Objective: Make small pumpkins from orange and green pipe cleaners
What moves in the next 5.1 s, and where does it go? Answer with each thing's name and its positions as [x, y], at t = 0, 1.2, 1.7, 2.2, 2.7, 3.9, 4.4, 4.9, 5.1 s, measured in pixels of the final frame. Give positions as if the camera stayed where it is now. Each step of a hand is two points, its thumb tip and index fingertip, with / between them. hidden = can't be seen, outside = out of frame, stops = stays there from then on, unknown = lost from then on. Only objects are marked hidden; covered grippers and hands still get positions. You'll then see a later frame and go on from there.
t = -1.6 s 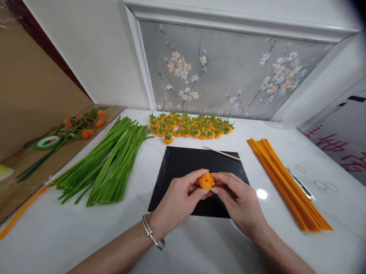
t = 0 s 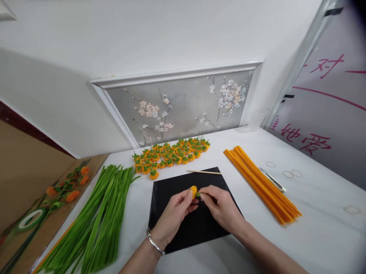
orange pipe cleaner pumpkin with green stem: [194, 193] [196, 209] [189, 207] [185, 211] [191, 214] [194, 209] [193, 208] [191, 212] [193, 214]
left hand: [197, 191]/[202, 195] [198, 208]/[199, 204] [189, 202]/[191, 203] [190, 205]/[193, 205] [194, 210]/[192, 205] [190, 207]/[196, 205] [192, 215]/[198, 203] [196, 215]/[198, 208] [197, 217]/[198, 211]
right hand: [202, 194]/[197, 198] [200, 195]/[199, 204] [203, 194]/[199, 180] [194, 211]/[179, 214] [199, 202]/[190, 202] [194, 204]/[194, 205] [194, 202]/[198, 207] [196, 205]/[197, 210] [199, 203]/[196, 212]

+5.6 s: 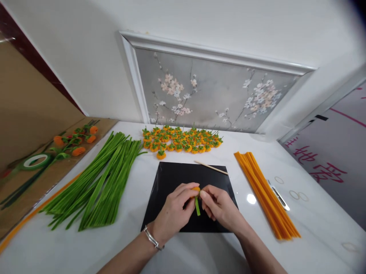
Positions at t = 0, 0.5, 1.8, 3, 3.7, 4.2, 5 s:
orange pipe cleaner pumpkin with green stem: [197, 193] [196, 199] [197, 191] [199, 200] [195, 209] [199, 197] [198, 201]
left hand: [193, 197]/[202, 195] [198, 201]/[199, 197] [200, 198]/[203, 188] [200, 194]/[202, 195] [201, 199]/[201, 200] [195, 198]/[205, 196] [200, 202]/[206, 197]
right hand: [202, 192]/[204, 204] [204, 194]/[201, 200] [201, 199]/[205, 191] [203, 196]/[202, 197] [204, 202]/[197, 204] [202, 197]/[204, 206] [207, 194]/[202, 198]

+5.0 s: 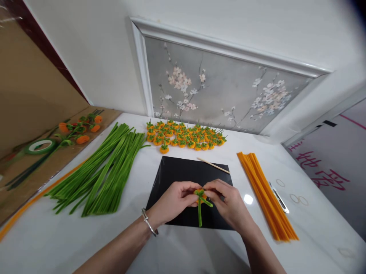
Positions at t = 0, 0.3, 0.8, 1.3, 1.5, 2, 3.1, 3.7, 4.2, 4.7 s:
orange pipe cleaner pumpkin with green stem: [200, 196] [201, 196] [199, 190] [199, 187] [199, 186] [200, 187] [200, 188] [202, 194] [199, 188] [201, 190]
left hand: [201, 197]/[207, 192] [202, 196]/[206, 191] [196, 189]/[200, 187] [195, 189]/[199, 191] [197, 189]/[199, 191] [200, 191]/[201, 193] [197, 191]/[201, 195] [203, 194]/[199, 196] [200, 191]/[204, 184] [197, 190]/[204, 192]
right hand: [208, 190]/[203, 193] [206, 189]/[200, 192] [197, 199]/[199, 201] [197, 196]/[198, 200] [200, 191]/[201, 193] [204, 192]/[202, 190] [206, 193]/[204, 197] [210, 190]/[204, 192] [203, 194]/[206, 194] [207, 195]/[201, 199]

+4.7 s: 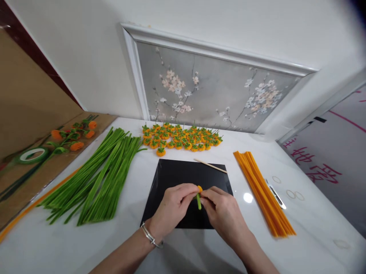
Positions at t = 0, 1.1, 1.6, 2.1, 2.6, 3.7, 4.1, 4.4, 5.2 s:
orange pipe cleaner pumpkin with green stem: [199, 192] [197, 200] [197, 203] [197, 201] [195, 205] [200, 195] [200, 194] [200, 194] [197, 194]
left hand: [195, 192]/[202, 193] [198, 195]/[199, 198] [197, 198]/[199, 200] [195, 196]/[201, 200] [200, 198]/[198, 202] [195, 190]/[198, 192] [202, 195]/[202, 192] [199, 196]/[200, 188] [200, 198]/[201, 184]
right hand: [205, 196]/[199, 201] [207, 197]/[201, 199] [206, 195]/[201, 202] [205, 196]/[203, 200] [207, 204]/[197, 207] [212, 188]/[208, 189] [209, 190]/[207, 197] [211, 189]/[208, 193] [202, 204]/[202, 193]

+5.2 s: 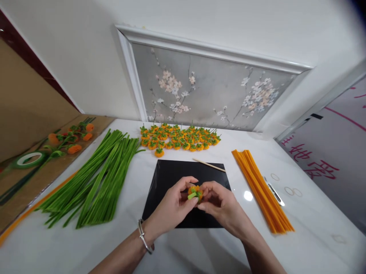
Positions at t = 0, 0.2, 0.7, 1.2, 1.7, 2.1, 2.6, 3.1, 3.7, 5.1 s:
orange pipe cleaner pumpkin with green stem: [195, 194] [195, 192] [196, 191] [198, 190] [199, 195] [204, 195] [204, 194] [203, 193] [202, 196] [204, 198]
left hand: [198, 198]/[200, 184] [196, 198]/[200, 188] [188, 194]/[198, 182] [202, 198]/[201, 204] [201, 200]/[204, 203] [205, 203]/[207, 198] [201, 195]/[202, 194] [198, 192]/[201, 182] [199, 193]/[202, 189] [201, 200]/[206, 192]
right hand: [200, 204]/[200, 193] [202, 201]/[201, 191] [194, 201]/[195, 210] [194, 198]/[194, 209] [198, 207]/[201, 183] [206, 199]/[202, 190] [205, 196]/[207, 182] [212, 195]/[212, 185] [206, 200]/[206, 194] [206, 202]/[209, 188]

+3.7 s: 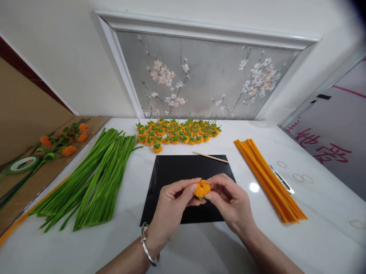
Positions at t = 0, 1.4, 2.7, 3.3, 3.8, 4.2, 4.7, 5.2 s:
left hand: [198, 186]/[202, 181] [201, 193]/[206, 184] [198, 186]/[199, 182] [202, 191]/[203, 178] [201, 192]/[201, 176] [202, 192]/[204, 180] [202, 193]/[204, 177] [199, 188]/[203, 179]
right hand: [206, 192]/[206, 187] [206, 195]/[208, 179] [207, 196]/[204, 179] [209, 189]/[200, 178] [209, 191]/[198, 180] [211, 189]/[198, 179] [208, 192]/[196, 181] [209, 191]/[195, 184]

